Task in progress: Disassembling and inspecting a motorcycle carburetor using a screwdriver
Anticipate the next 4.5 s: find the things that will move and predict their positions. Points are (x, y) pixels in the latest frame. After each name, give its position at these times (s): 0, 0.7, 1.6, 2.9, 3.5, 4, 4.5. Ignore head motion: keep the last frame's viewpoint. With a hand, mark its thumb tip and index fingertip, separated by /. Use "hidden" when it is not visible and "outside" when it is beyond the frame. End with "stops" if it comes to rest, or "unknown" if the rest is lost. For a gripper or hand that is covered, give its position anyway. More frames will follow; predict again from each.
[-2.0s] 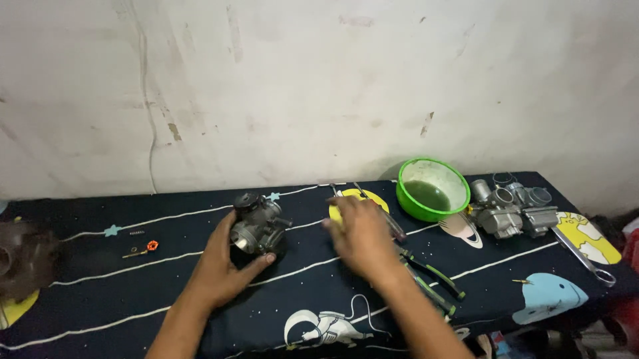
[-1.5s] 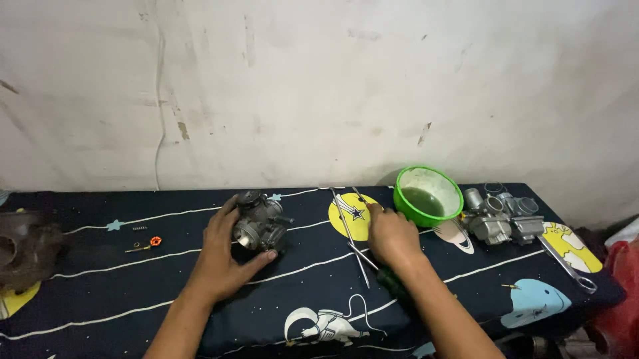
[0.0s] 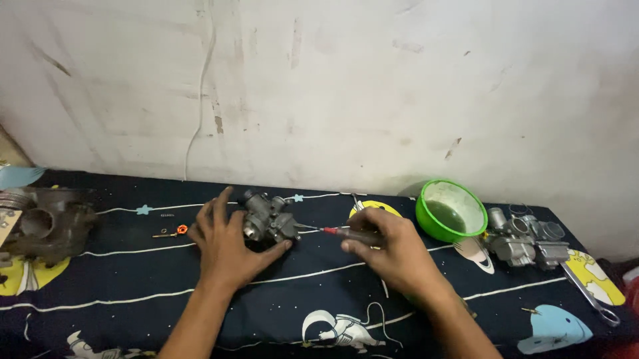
small gray carburetor with black cap: (268, 219) (253, 208) (265, 215) stops
red-handled screwdriver: (341, 232) (320, 239) (317, 249) (316, 254) stops
left hand: (289, 247)/(251, 218) (266, 245)/(242, 211) (266, 244)/(260, 191) (266, 259)/(263, 205) stops
right hand: (344, 248)/(352, 233) (325, 254)/(325, 238) (325, 256)/(322, 241) (323, 263)/(320, 249) stops

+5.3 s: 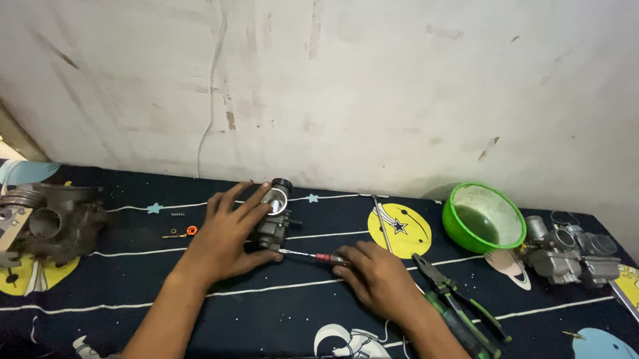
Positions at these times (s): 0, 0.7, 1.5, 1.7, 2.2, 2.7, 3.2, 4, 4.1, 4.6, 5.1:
left hand: (280, 260)/(274, 204) (280, 260)/(268, 205) (285, 259)/(275, 198) (288, 261)/(274, 195) (286, 254)/(274, 203) (284, 250)/(270, 203) (286, 255)/(271, 208) (287, 261)/(276, 203) (286, 264)/(275, 202) (282, 266)/(270, 187) (282, 266)/(269, 186)
right hand: (335, 270)/(336, 253) (327, 270)/(348, 263) (324, 264)/(350, 267) (324, 263)/(351, 273) (324, 256)/(344, 260) (325, 257)/(347, 251) (324, 262)/(348, 252) (337, 270)/(335, 253) (338, 269)/(336, 251) (337, 263)/(344, 262) (335, 272)/(340, 259)

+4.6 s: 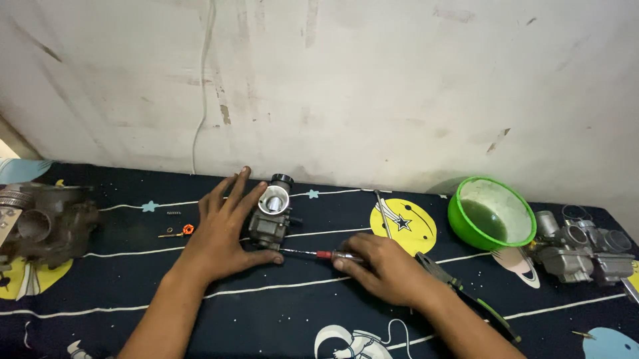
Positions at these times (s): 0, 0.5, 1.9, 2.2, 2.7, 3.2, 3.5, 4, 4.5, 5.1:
red-handled screwdriver: (329, 255) (331, 256) (333, 257) (334, 258) (333, 260) (335, 257) (336, 254) (334, 255) (343, 245) (373, 258)
left hand: (280, 265)/(265, 183) (279, 265)/(265, 183) (281, 263)/(266, 185) (281, 263)/(266, 184) (280, 264)/(265, 184) (281, 265)/(265, 187) (283, 264)/(263, 186) (273, 264)/(264, 188) (276, 265)/(274, 194) (271, 258)/(277, 209)
right hand: (336, 264)/(343, 262) (334, 273)/(339, 258) (337, 272)/(338, 254) (335, 271)/(337, 256) (355, 277)/(354, 263) (350, 269)/(366, 262) (354, 263)/(357, 252) (347, 269)/(349, 249) (359, 258)/(368, 248) (298, 252)/(303, 220)

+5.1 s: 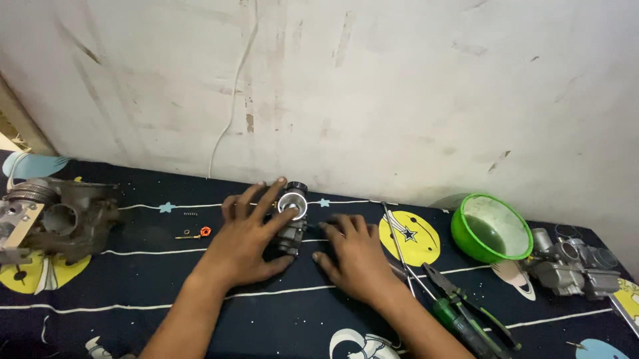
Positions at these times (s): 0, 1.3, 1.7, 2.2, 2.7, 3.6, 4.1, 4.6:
small gray carburetor with black cap: (291, 219) (291, 217) (300, 218) (302, 224) (295, 236) (295, 234) (299, 235) (302, 236)
left hand: (289, 260)/(298, 213) (298, 259)/(293, 209) (305, 261)/(287, 217) (306, 269)/(279, 231) (296, 256)/(283, 202) (285, 227)/(280, 205) (308, 265)/(304, 213) (316, 269)/(302, 215)
right hand: (315, 255)/(320, 225) (319, 225)/(322, 218) (326, 219)/(327, 210) (326, 216)/(327, 209) (313, 228)/(308, 217) (311, 218)/(307, 209) (314, 222)/(306, 202) (338, 241)/(337, 231)

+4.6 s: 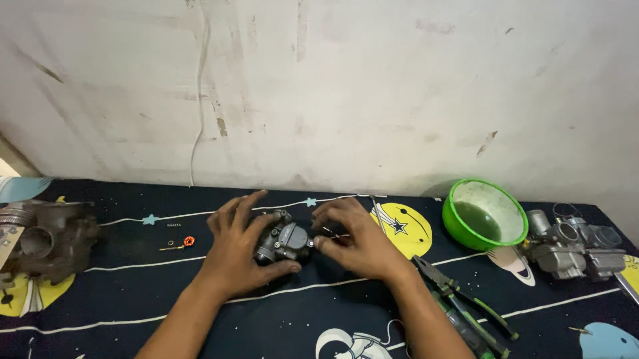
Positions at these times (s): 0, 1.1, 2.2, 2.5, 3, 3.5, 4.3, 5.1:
small gray carburetor with black cap: (281, 240) (282, 240) (284, 239) (274, 234) (257, 219) (250, 214) stops
red-handled screwdriver: (336, 235) hidden (344, 225) (339, 223) (329, 222) (328, 222) (324, 223) (320, 219)
left hand: (298, 272)/(281, 218) (296, 272)/(281, 219) (294, 270)/(277, 218) (287, 263)/(268, 217) (262, 238)/(249, 209) (246, 236)/(241, 205) (251, 233)/(242, 207) (258, 235)/(239, 206)
right hand: (316, 243)/(315, 233) (311, 247)/(313, 242) (339, 229)/(340, 225) (332, 226)/(326, 215) (333, 237)/(323, 217) (327, 232)/(331, 223) (323, 236)/(328, 220) (325, 235)/(334, 203)

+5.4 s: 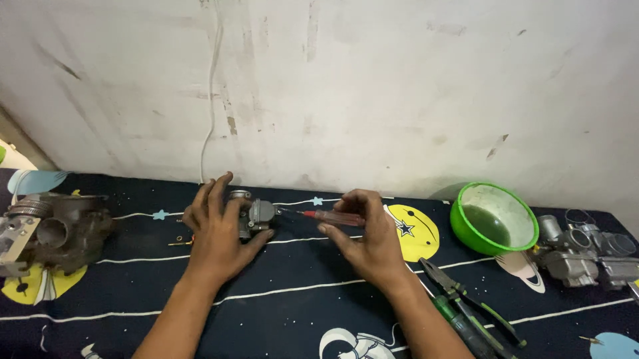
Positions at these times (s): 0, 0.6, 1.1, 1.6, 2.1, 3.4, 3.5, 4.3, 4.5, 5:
red-handled screwdriver: (323, 215) (321, 212) (317, 211) (318, 210) (317, 211) (308, 205) stops
left hand: (267, 232)/(248, 206) (269, 231)/(245, 192) stops
right hand: (324, 229)/(346, 200) (318, 222)/(351, 197) (316, 222)/(356, 203) (313, 221)/(351, 201) (313, 221)/(347, 203) (335, 216)/(339, 197) (336, 216)/(337, 201) (325, 219)/(332, 208) stops

